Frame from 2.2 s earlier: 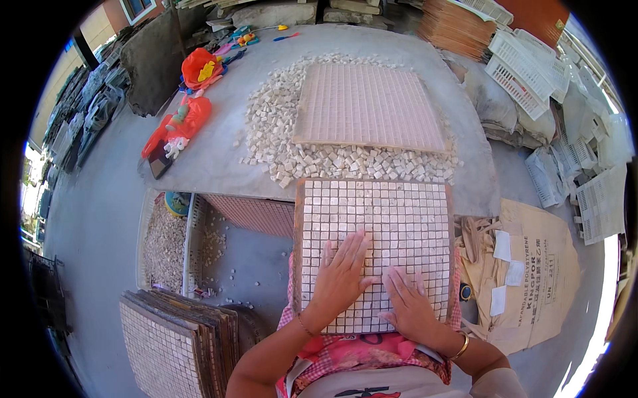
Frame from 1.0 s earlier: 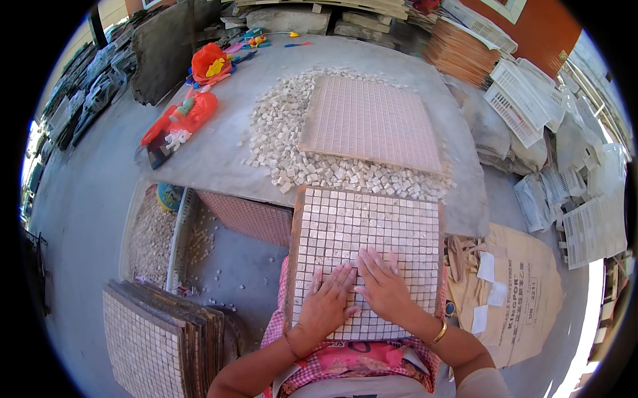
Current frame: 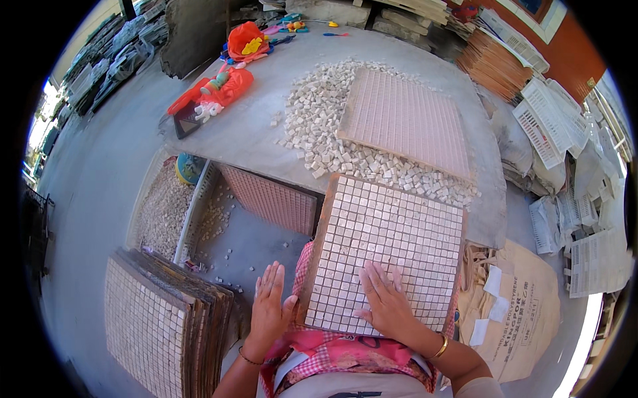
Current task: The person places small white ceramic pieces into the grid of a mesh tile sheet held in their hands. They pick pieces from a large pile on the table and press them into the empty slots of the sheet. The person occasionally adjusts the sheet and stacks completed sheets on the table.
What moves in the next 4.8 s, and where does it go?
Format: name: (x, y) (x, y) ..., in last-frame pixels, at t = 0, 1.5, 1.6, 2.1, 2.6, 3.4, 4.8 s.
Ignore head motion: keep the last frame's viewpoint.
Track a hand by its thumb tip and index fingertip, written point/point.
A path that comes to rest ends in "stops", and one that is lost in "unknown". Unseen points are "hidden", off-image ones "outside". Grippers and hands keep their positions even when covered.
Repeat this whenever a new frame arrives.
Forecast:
left hand: (297, 297)/(281, 267) (288, 307)/(285, 285) (313, 321)/(314, 295) (337, 345)/(351, 318) (326, 305)/(322, 273) (292, 265)/(292, 252) (296, 266)/(293, 257)
right hand: (353, 311)/(363, 271) (409, 314)/(421, 285) (435, 312)/(446, 289) (433, 318)/(440, 302) (443, 319)/(453, 306) (420, 274)/(442, 243) (427, 263)/(443, 236)

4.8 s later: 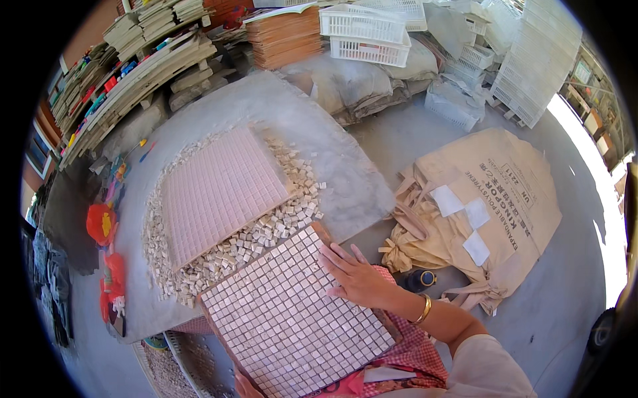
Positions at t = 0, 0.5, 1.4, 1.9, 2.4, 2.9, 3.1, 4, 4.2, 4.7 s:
small white ceramic tile: hidden hidden (327, 281) (292, 364) hidden hidden hidden hidden hidden hidden
small white ceramic tile: hidden hidden hidden hidden (316, 210) (323, 266) (322, 272) hidden hidden hidden
left hand: (242, 369)/(241, 360) (237, 373)/(239, 362) (247, 370)/(245, 356) (284, 367)/(291, 357) outside/(150, 390) outside/(209, 392) (212, 397)/(212, 388) (216, 393)/(216, 384) (214, 390)/(214, 382) (222, 383)/(220, 374)
right hand: (328, 293)/(322, 258) (321, 299)/(312, 278) (337, 285)/(328, 275) (294, 362)/(283, 352) (315, 212)/(313, 208) (322, 268)/(323, 263) (321, 275)/(325, 271) (315, 295)/(301, 256) (326, 276)/(320, 228) (366, 284)/(363, 247)

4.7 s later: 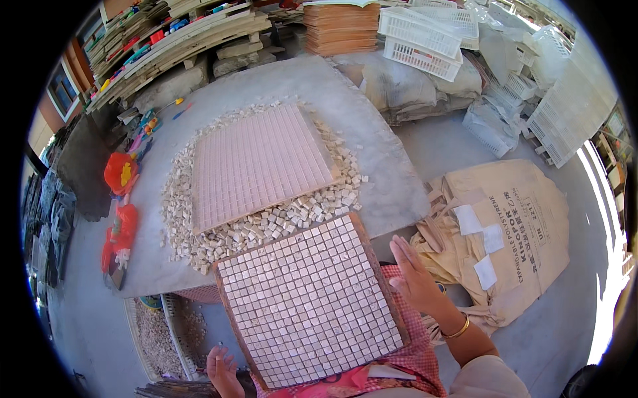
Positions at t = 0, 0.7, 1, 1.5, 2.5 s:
wood-edged grid tray of white tiles: (309, 302) (311, 301) (312, 302) (235, 345) outside
left hand: (216, 355)/(215, 346) (246, 346)/(249, 336) (248, 349)/(248, 336) outside outside
right hand: (389, 282)/(394, 246) (401, 307)/(399, 304) (405, 300)/(401, 300) (352, 301)/(349, 312) outside

